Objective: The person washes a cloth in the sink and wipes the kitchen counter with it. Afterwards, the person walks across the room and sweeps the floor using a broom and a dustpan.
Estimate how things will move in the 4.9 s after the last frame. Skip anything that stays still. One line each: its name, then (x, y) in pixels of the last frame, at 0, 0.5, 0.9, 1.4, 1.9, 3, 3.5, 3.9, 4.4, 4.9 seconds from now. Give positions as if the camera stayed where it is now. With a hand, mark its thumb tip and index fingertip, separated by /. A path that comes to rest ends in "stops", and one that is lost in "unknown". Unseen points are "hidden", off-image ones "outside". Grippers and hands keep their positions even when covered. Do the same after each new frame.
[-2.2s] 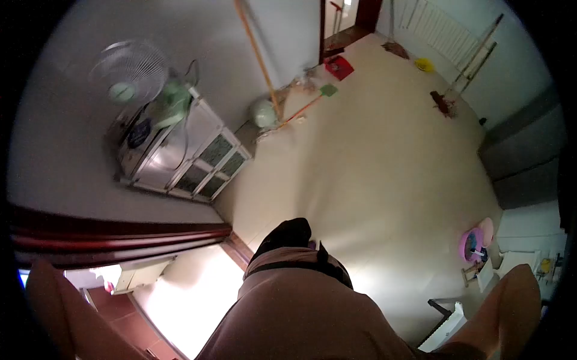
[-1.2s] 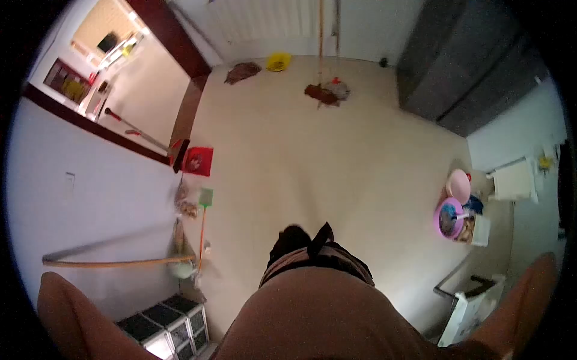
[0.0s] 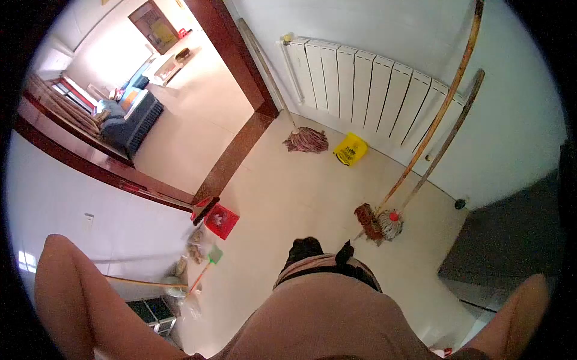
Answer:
red-brown mop with long wooden handle: (435, 124) (435, 124) (441, 93) (461, 191) (327, 333) (158, 356) outside outside outside outside
grey string mop with red cap: (437, 157) (437, 157) (437, 157) (432, 157) (438, 189) outside outside outside outside outside

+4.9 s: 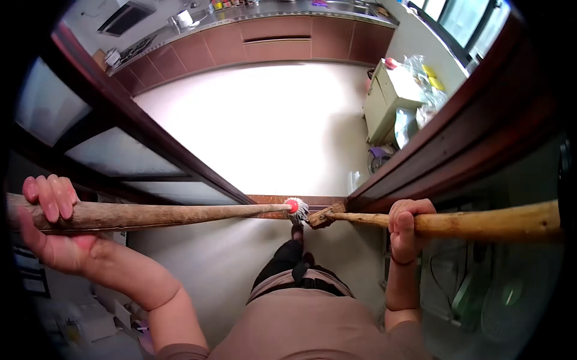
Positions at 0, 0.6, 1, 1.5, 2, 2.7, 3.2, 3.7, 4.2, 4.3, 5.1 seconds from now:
red-brown mop with long wooden handle: (401, 222) (375, 82) (354, 45) (311, 27) (247, 21) (149, 45) (108, 114) (112, 114) (130, 121) (130, 121) hidden
grey string mop with red cap: (185, 215) (201, 171) (184, 149) (159, 160) (140, 170) (151, 190) (152, 196) (141, 179) (141, 179) (141, 179) hidden
left hand: (24, 210)/(35, 199) (155, 26)/(158, 39) (151, 25)/(155, 29) (121, 59)/(122, 65) (97, 62)/(97, 66) (98, 117)/(96, 126) (115, 136)/(110, 149) (214, 136)/(216, 143) (324, 144)/(327, 146) (336, 152)/(338, 154) (377, 257)/(376, 257)
right hand: (408, 215)/(407, 215) (360, 50)/(362, 55) (340, 24)/(341, 27) (297, 12)/(298, 13) (236, 12)/(237, 13) (158, 67)/(157, 67) (127, 133)/(127, 134) (131, 135)/(127, 133) (243, 165)/(243, 169) (258, 174)/(255, 174) (327, 302)/(323, 304)

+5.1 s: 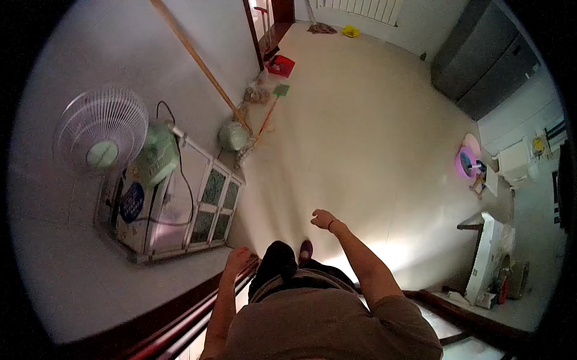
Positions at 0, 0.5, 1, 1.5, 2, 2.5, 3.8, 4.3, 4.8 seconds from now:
red broom with metal handle: (269, 31) (269, 31) (269, 31) (269, 31) (255, 29) (304, 34) (319, 229) (284, 296) (303, 310)
red long-handled dustpan: (280, 66) (280, 66) (280, 66) (280, 66) (280, 66) (298, 53) (337, 242) (346, 241) (350, 240)
left hand: (250, 255)/(249, 251) (247, 138)/(247, 138) (281, 49)/(277, 49) (255, 19)/(251, 14) (259, 15)/(258, 16) (306, 14)/(303, 14) (395, 186)/(396, 186) (386, 222)/(387, 221) (374, 241)/(377, 238)
right hand: (310, 221)/(313, 215) (356, 186)/(361, 189) (353, 160)/(356, 162) (357, 71)/(359, 75) (337, 75)/(338, 80) (333, 43)/(336, 46) (328, 191)/(325, 208) (283, 287)/(282, 288) (290, 313)/(288, 313)

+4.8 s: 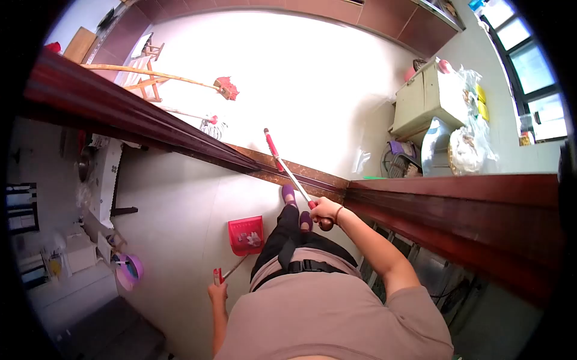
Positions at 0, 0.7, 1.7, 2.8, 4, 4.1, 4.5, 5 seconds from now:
red broom with metal handle: (295, 180) (310, 101) (307, 61) (342, 65) (343, 46) (339, 41) (288, 43) (361, 52)
red long-handled dustpan: (246, 235) (253, 225) (279, 132) (251, 121) (240, 113) (241, 114) (247, 115) (258, 90)
left hand: (224, 283)/(221, 284) (234, 257)/(231, 262) (255, 117)/(252, 121) (213, 86)/(211, 91) (206, 81)/(205, 84) (206, 83)/(205, 87) (214, 67)/(212, 71) (237, 46)/(235, 48)
right hand: (311, 215)/(313, 213) (340, 103)/(348, 107) (332, 62)/(337, 67) (358, 85)/(355, 88) (368, 58)/(370, 59) (365, 53)/(367, 55) (314, 46)/(317, 51) (379, 68)/(380, 72)

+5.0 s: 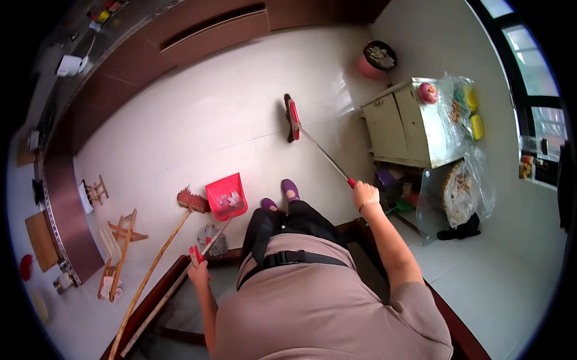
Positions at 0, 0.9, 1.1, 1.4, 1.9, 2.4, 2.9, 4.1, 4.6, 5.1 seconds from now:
red broom with metal handle: (323, 153) (333, 168) (309, 125) (320, 91) (387, 71) (394, 54) (377, 53) (372, 5) (375, 11) (371, 3)
red long-handled dustpan: (226, 197) (238, 111) (230, 109) (218, 107) (226, 93) (261, 68) (267, 53) (257, 36) (283, 23) (286, 11)
black tool with yellow grip: hidden (412, 85) (412, 85) (412, 85) (412, 85) (412, 85) (396, 80) (365, 106) stops
left hand: (204, 261)/(201, 258) (187, 169)/(186, 170) (185, 158)/(185, 159) (182, 153)/(182, 155) (195, 144)/(194, 147) (227, 120)/(224, 122) (229, 100)/(227, 102) (224, 67)/(224, 70) (249, 44)/(248, 46) (254, 30)/(251, 34)
right hand: (358, 188)/(359, 190) (332, 198)/(338, 200) (318, 164)/(319, 167) (333, 124)/(331, 126) (392, 86)/(393, 88) (404, 60)/(406, 59) (391, 61)/(393, 60) (387, 14)/(389, 17) (388, 23)/(388, 25) (393, 10)/(399, 18)

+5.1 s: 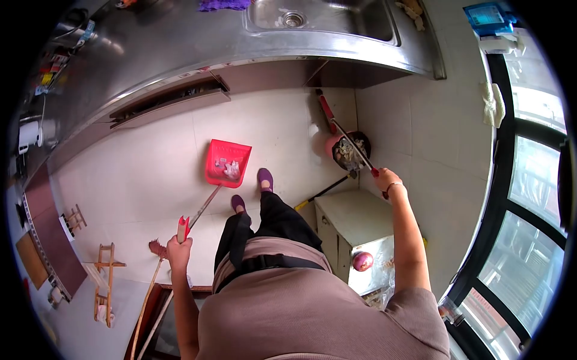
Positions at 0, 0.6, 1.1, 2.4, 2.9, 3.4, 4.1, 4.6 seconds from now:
red broom with metal handle: (351, 143) (333, 149) (333, 150) (260, 149) (268, 173) (299, 199) (257, 222) (291, 203)
red long-handled dustpan: (227, 164) (218, 170) (217, 176) (199, 195) (192, 206) (188, 210) (195, 215) (194, 219)
left hand: (188, 240)/(186, 244) (189, 247)/(187, 250) (188, 248)/(186, 251) (184, 262)/(184, 266) (181, 270)/(180, 272) (177, 256)/(175, 255) (174, 237)/(175, 232) (168, 245)/(169, 242)
right hand: (373, 173)/(376, 180) (349, 182)/(350, 183) (362, 188)/(364, 189) (305, 176)/(303, 169) (314, 197)/(311, 184) (333, 246)/(333, 233) (292, 260)/(291, 253) (308, 239)/(311, 232)

